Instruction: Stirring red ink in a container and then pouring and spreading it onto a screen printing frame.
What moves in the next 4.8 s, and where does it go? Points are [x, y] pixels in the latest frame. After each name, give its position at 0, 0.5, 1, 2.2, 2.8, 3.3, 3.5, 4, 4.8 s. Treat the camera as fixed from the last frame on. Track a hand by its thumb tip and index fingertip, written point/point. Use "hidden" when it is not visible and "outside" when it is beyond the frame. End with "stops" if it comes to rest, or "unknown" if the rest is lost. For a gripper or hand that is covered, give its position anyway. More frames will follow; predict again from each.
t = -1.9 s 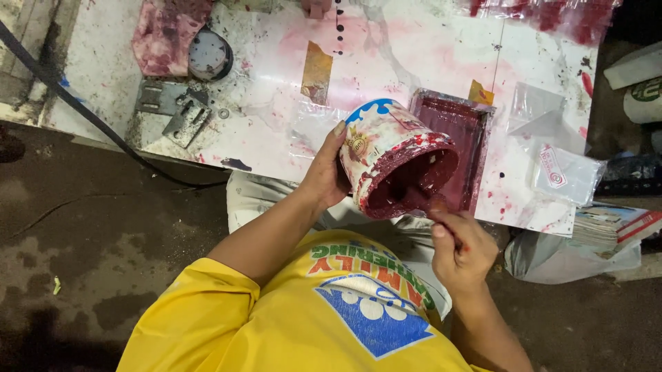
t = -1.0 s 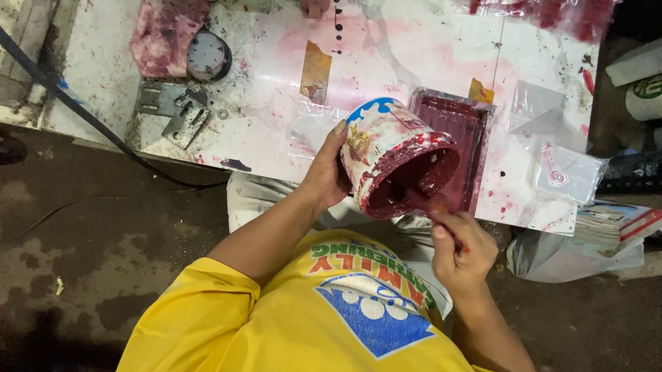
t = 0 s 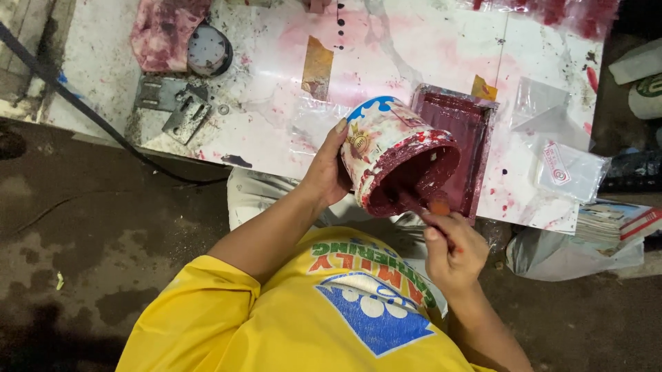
white ink tub with red stains: [399, 157] [398, 157] [399, 157] [397, 157] [395, 157] [372, 154] [368, 154] [377, 142] [388, 141]
ink-coated stirring stick: [424, 212] [443, 205] [424, 217] [426, 222] [422, 215] [416, 212] [415, 205] [436, 188] [457, 186]
left hand: [344, 123]/[372, 129] [342, 121]/[372, 129] [344, 120]/[373, 127] [342, 121]/[373, 128] [340, 120]/[371, 129] [321, 121]/[352, 125] [318, 118]/[348, 124] [323, 112]/[354, 114] [329, 110]/[362, 111]
right hand: [432, 226]/[424, 218] [455, 227]/[451, 214] [442, 237]/[431, 227] [438, 246]/[432, 235] [441, 235]/[429, 224] [420, 228]/[414, 216] [418, 222]/[413, 212] [472, 217]/[464, 208] [513, 231]/[501, 217]

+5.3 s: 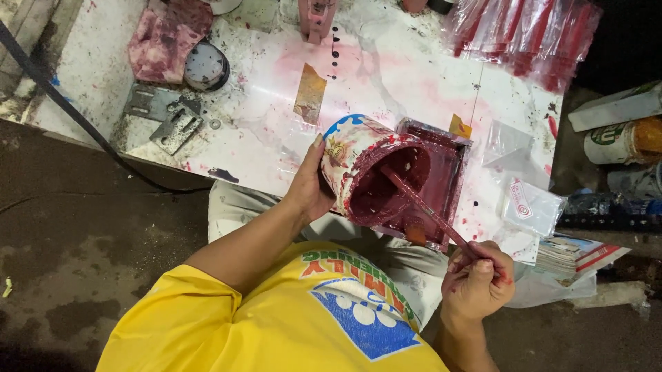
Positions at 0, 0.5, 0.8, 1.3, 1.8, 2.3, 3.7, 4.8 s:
white ink tub with red stains: [374, 169] [383, 175] [387, 171] [387, 171] [387, 171] [386, 171] [391, 171] [380, 160]
ink-coated stirring stick: [434, 217] [433, 218] [443, 221] [446, 220] [443, 220] [443, 220] [441, 210] [475, 202]
left hand: [321, 136]/[352, 137] [329, 142]/[359, 150] [329, 138]/[360, 142] [330, 138]/[359, 144] [328, 139]/[359, 146] [328, 138]/[358, 143] [338, 135]/[363, 141] [330, 132]/[355, 138]
right hand: [484, 264]/[474, 249] [468, 241]/[460, 234] [491, 266]/[481, 250] [493, 266]/[486, 249] [491, 263]/[483, 249] [493, 264]/[483, 250] [496, 239]/[483, 234] [537, 244]/[521, 234]

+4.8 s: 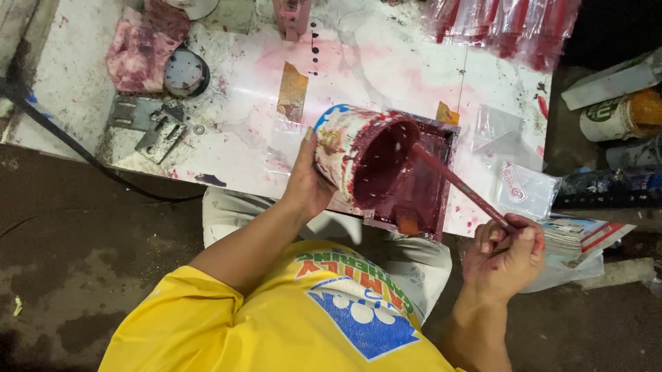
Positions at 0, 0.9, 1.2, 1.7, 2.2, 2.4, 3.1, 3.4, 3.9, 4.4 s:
white ink tub with red stains: [366, 155] [336, 154] [338, 156] [340, 158] [342, 159] [342, 159] [343, 160] [342, 160] [345, 158] [356, 155]
ink-coated stirring stick: [465, 190] [459, 175] [453, 174] [457, 174] [451, 174] [453, 170] [452, 168] [449, 172] [464, 172] [470, 175]
left hand: [312, 130]/[340, 135] [281, 132]/[313, 129] [282, 134]/[313, 132] [282, 134]/[316, 131] [286, 135]/[319, 133] [286, 135]/[319, 133] [285, 136]/[319, 135] [285, 136]/[319, 136] [289, 133]/[321, 136] [300, 130]/[329, 134]
right hand: [530, 228]/[513, 220] [497, 199]/[489, 197] [485, 193]/[480, 190] [485, 192]/[480, 190] [478, 185]/[472, 184] [480, 184]/[473, 184] [473, 179]/[468, 179] [469, 183]/[465, 184] [492, 193]/[488, 190] [509, 205]/[501, 203]

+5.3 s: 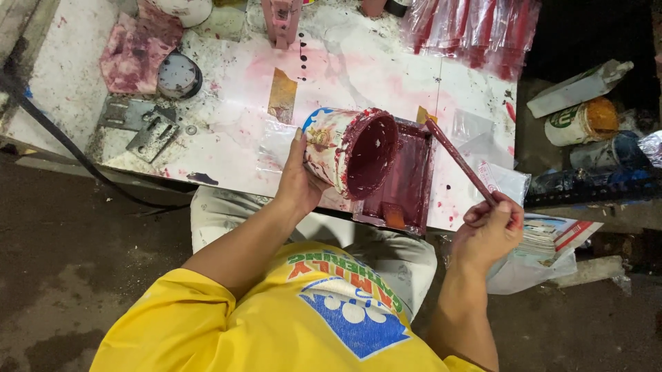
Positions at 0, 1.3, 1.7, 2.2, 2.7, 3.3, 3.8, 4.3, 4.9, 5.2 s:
white ink tub with red stains: [350, 152] [373, 119] [380, 52] [371, 36] [365, 58] stops
ink-coated stirring stick: [464, 166] [386, 177] [406, 96] [402, 52] hidden hidden hidden hidden hidden hidden
left hand: [298, 127]/[323, 133] [313, 92]/[321, 96] [327, 34]/[335, 36] [321, 39]/[333, 40] [323, 69]/[319, 53] [287, 175]/[292, 173] [349, 198]/[351, 173] [385, 218]/[381, 159] [371, 221]/[381, 151] [375, 232]/[376, 158]
right hand: [503, 201]/[499, 198] [377, 157]/[375, 146] [387, 106]/[385, 108] [382, 68]/[378, 71] [429, 94]/[434, 75] [463, 254]/[471, 243] [416, 231]/[420, 220] [404, 225]/[407, 211] [399, 232]/[401, 217] [399, 232]/[400, 218]

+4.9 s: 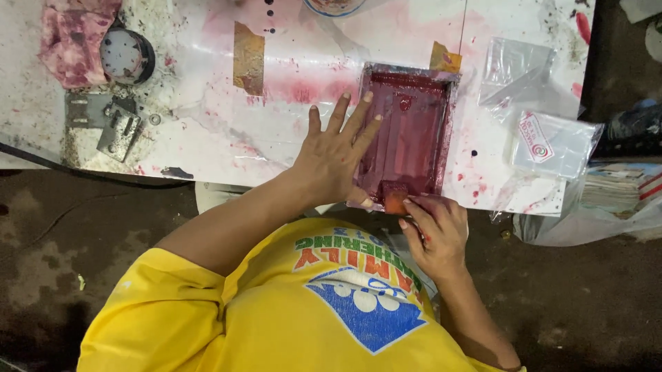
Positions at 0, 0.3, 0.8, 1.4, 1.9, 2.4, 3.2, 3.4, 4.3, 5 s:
left hand: [366, 208]/[376, 120] [372, 220]/[370, 129] [374, 220]/[366, 132] [378, 170]/[381, 73] [368, 179]/[387, 87] [367, 171]/[382, 77] [368, 174]/[394, 86] [369, 175]/[391, 80] [370, 166]/[381, 66] [366, 167]/[382, 72]

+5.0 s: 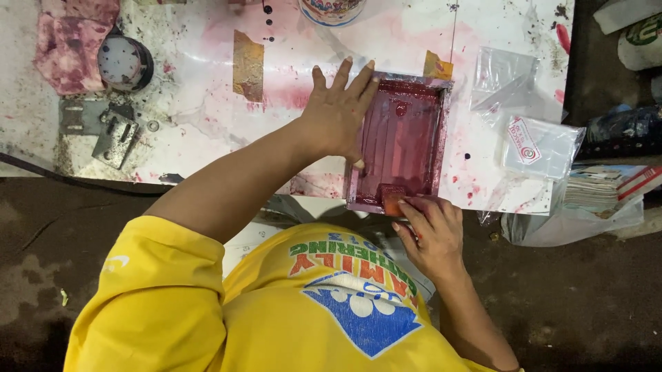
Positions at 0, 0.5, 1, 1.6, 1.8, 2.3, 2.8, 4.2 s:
right hand: [395, 221]/[401, 202] [395, 221]/[401, 204] [395, 221]/[401, 204] [395, 222]/[400, 204] [394, 220]/[400, 203] [400, 220]/[407, 199] [397, 214]/[397, 204] [404, 195]/[406, 195]

